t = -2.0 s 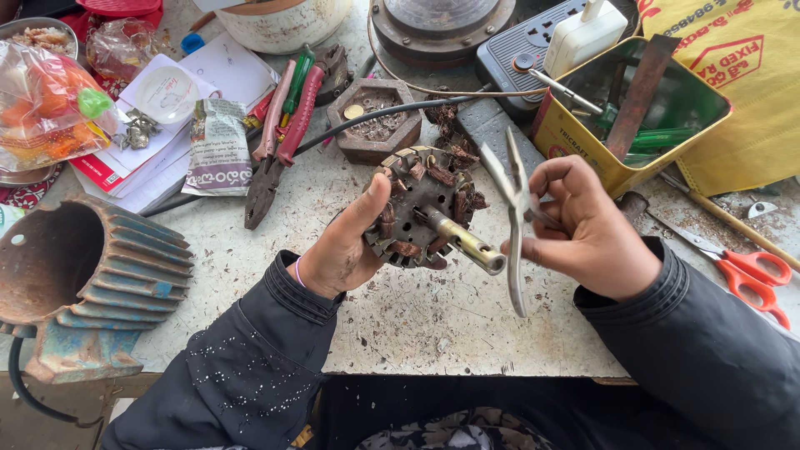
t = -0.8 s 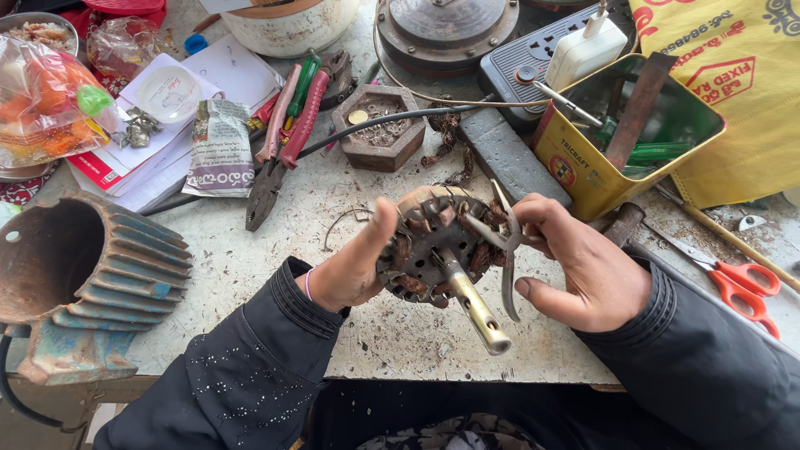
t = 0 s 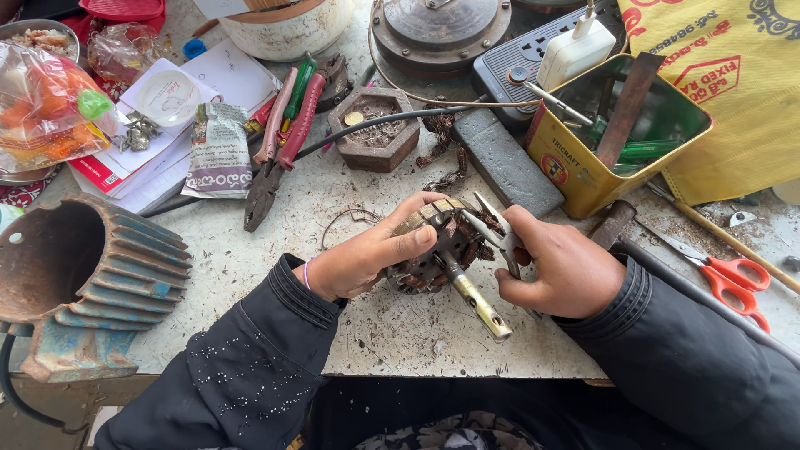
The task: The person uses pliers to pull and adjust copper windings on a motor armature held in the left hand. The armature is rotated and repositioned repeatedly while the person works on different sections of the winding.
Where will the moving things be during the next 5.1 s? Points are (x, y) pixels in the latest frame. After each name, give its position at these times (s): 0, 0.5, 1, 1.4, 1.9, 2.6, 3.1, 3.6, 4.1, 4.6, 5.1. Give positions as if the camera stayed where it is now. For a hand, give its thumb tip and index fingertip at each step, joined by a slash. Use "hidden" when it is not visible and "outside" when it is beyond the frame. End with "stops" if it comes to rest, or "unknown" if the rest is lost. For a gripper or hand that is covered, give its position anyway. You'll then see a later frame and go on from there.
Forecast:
motor armature with copper windings and shaft: (434, 245) (435, 246) (433, 246) (437, 242) (431, 242) (423, 238) (415, 244) (425, 243) (427, 245) (428, 247) (427, 239)
silver needle-nose pliers: (508, 243) (505, 248) (496, 227) (496, 219) (498, 224) (485, 222) (470, 222) (489, 217) (493, 222) stops
left hand: (427, 230)/(449, 203) (436, 278)/(455, 214) (462, 276)/(444, 200) (459, 297)/(457, 200) (440, 276)/(457, 204) (432, 258)/(438, 197) (428, 209)/(446, 184) (457, 271)/(457, 202) (452, 269)/(460, 220) (447, 262)/(456, 224) (446, 262)/(447, 185)
right hand: (500, 281)/(495, 230) (496, 282)/(498, 249) (505, 247)/(496, 207) (501, 238)/(498, 202) (499, 247)/(506, 221) (495, 253)/(496, 225) (487, 267)/(482, 232) (500, 244)/(502, 225) (505, 246)/(509, 228) (514, 239)/(506, 195) (514, 241)/(510, 210)

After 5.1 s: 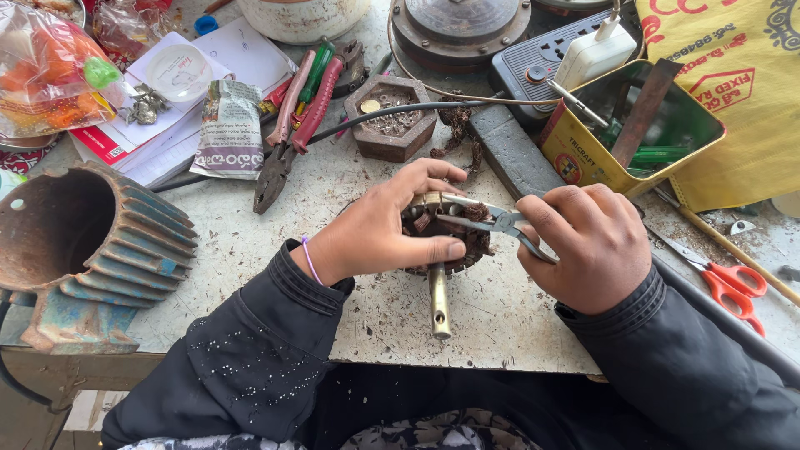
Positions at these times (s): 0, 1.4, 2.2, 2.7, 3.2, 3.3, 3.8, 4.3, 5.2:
motor armature with copper windings and shaft: (440, 230) (449, 246) (449, 243) (452, 254) (440, 216) (440, 213) (441, 205) (429, 196) (434, 204)
silver needle-nose pliers: (504, 220) (517, 242) (521, 235) (523, 250) (508, 222) (511, 221) (512, 201) (503, 197) (510, 196)
left hand: (459, 253)/(462, 178) (473, 268)/(453, 220) (472, 258)/(454, 218) (472, 285)/(468, 236) (463, 240)/(454, 197) (462, 236)/(450, 193) (464, 215)/(449, 178) (451, 195)/(432, 162) (460, 203)/(439, 170)
right hand: (523, 238)/(521, 207) (508, 264)/(512, 251) (503, 246)/(510, 235) (516, 272)/(515, 264) (525, 236)/(513, 207) (536, 229)/(518, 202) (535, 229)/(520, 191) (511, 222)/(535, 186) (518, 221)/(528, 190)

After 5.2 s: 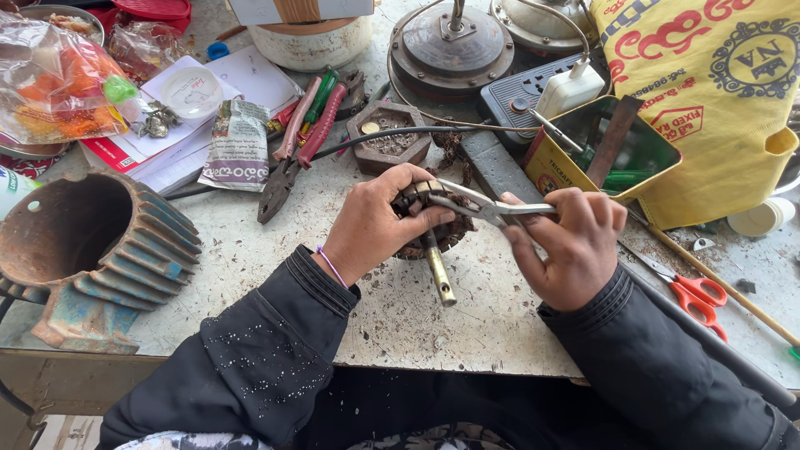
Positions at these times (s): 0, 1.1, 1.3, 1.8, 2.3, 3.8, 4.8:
motor armature with copper windings and shaft: (428, 217) (436, 234) (435, 235) (429, 235) (422, 231) (415, 204) (395, 203)
silver needle-nose pliers: (498, 212) (534, 199) (534, 188) (531, 177) (522, 187) (487, 234) (468, 245)
left hand: (452, 217)/(433, 187) (448, 271)/(454, 216) (449, 291)/(451, 220) (446, 219)/(442, 219) (428, 263)/(440, 209) (425, 192)/(399, 143) (406, 174)/(403, 147)
right hand: (505, 235)/(513, 208) (524, 229)/(512, 208) (546, 214)/(520, 213) (530, 221)/(520, 204) (524, 227)/(518, 214) (499, 248)/(515, 249) (521, 254)/(481, 257)

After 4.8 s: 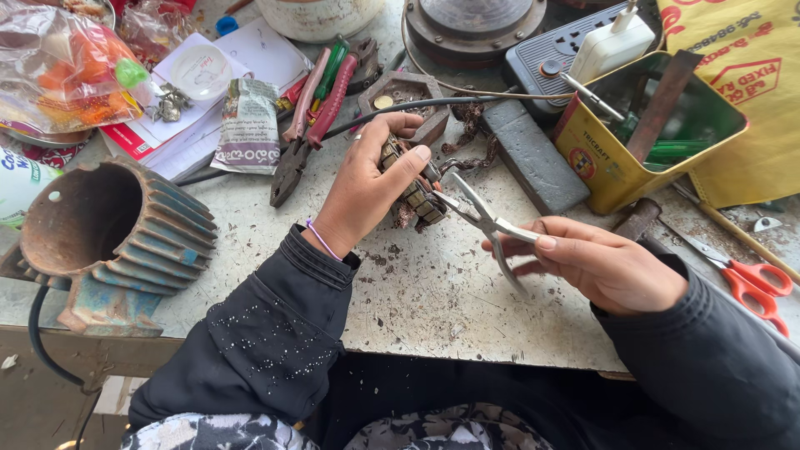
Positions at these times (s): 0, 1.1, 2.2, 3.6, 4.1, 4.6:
silver needle-nose pliers: (490, 226) (491, 241) (477, 241) (475, 239) (479, 238) (481, 233)
left hand: (422, 152)/(419, 122) (420, 151)/(417, 128) (408, 148)/(398, 143) (412, 144)/(399, 146) (394, 146)/(392, 155) (385, 150)/(386, 156)
right hand: (548, 237)/(505, 239) (551, 248)/(517, 258) (510, 255)/(502, 283) (506, 253)/(517, 286) stops

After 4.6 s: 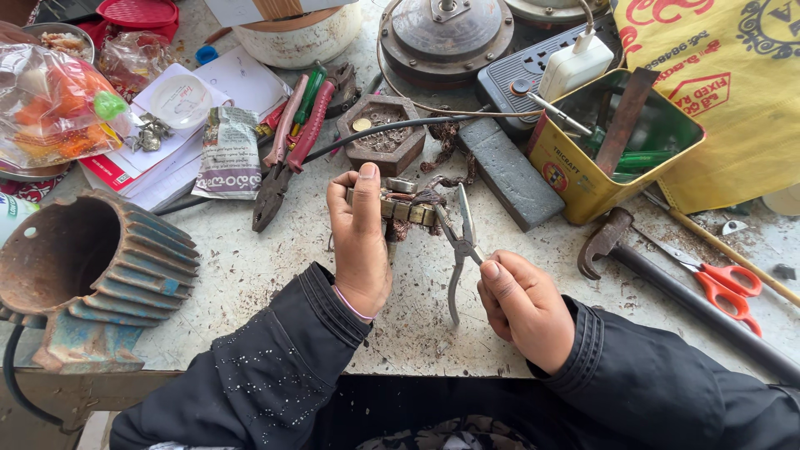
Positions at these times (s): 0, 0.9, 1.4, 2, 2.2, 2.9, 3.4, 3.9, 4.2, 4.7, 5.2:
motor armature with copper windings and shaft: (395, 207) (407, 204) (405, 209) (414, 209) (407, 226) (418, 219) (428, 213) (411, 203) (391, 190) (389, 191) (393, 199)
silver needle-nose pliers: (464, 247) (475, 240) (481, 253) (494, 270) (491, 286) (502, 256) (501, 239) (483, 234) (468, 229) (474, 222) (472, 228)
left hand: (364, 171)/(366, 176) (400, 186)/(381, 173) (397, 197)/(377, 168) (353, 155)/(366, 133) (388, 171)/(410, 142) (410, 169)/(431, 158) (432, 172)/(438, 155) (410, 161)/(417, 147) (379, 147)/(385, 134) (375, 144)/(382, 132) (386, 156)/(390, 139)
right hand: (492, 265)/(497, 298) (499, 260)/(459, 250) (501, 271)/(484, 280) (482, 309)/(482, 297) (486, 312)/(477, 290) (532, 248)/(506, 226) (515, 238)/(496, 224) (477, 270)/(475, 230) (480, 274)/(470, 217) (510, 255)/(472, 205) (495, 250)/(461, 215)

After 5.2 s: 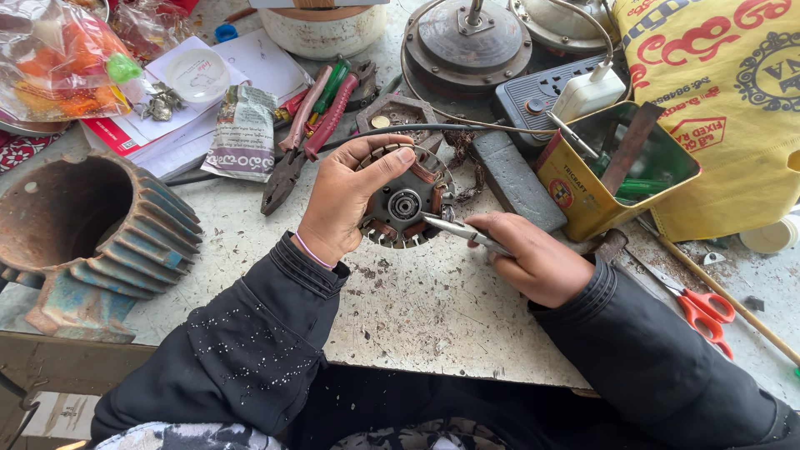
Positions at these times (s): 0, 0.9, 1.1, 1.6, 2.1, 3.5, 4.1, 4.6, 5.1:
motor armature with copper windings and shaft: (404, 198) (431, 210) (424, 205) (425, 234) (413, 251) (408, 223) (400, 207) (404, 206) (414, 220)
silver needle-nose pliers: (474, 235) (503, 238) (494, 232) (479, 307) (454, 329) (455, 286) (445, 265) (454, 261) (462, 265)
left hand: (403, 155)/(408, 139) (414, 168)/(420, 151) (408, 153)/(417, 143) (425, 192)/(439, 180) (414, 226)/(428, 207) (414, 177)/(421, 166) (393, 153)/(401, 146) (399, 152)/(407, 145) (419, 175)/(426, 169)
right hand: (493, 259)/(464, 221) (511, 218)/(502, 198) (499, 239)/(496, 218) (489, 357)/(477, 343) (477, 382)/(428, 349) (468, 302)/(463, 290) (467, 273)/(464, 257) (471, 267)/(472, 250) (480, 277)/(481, 255)

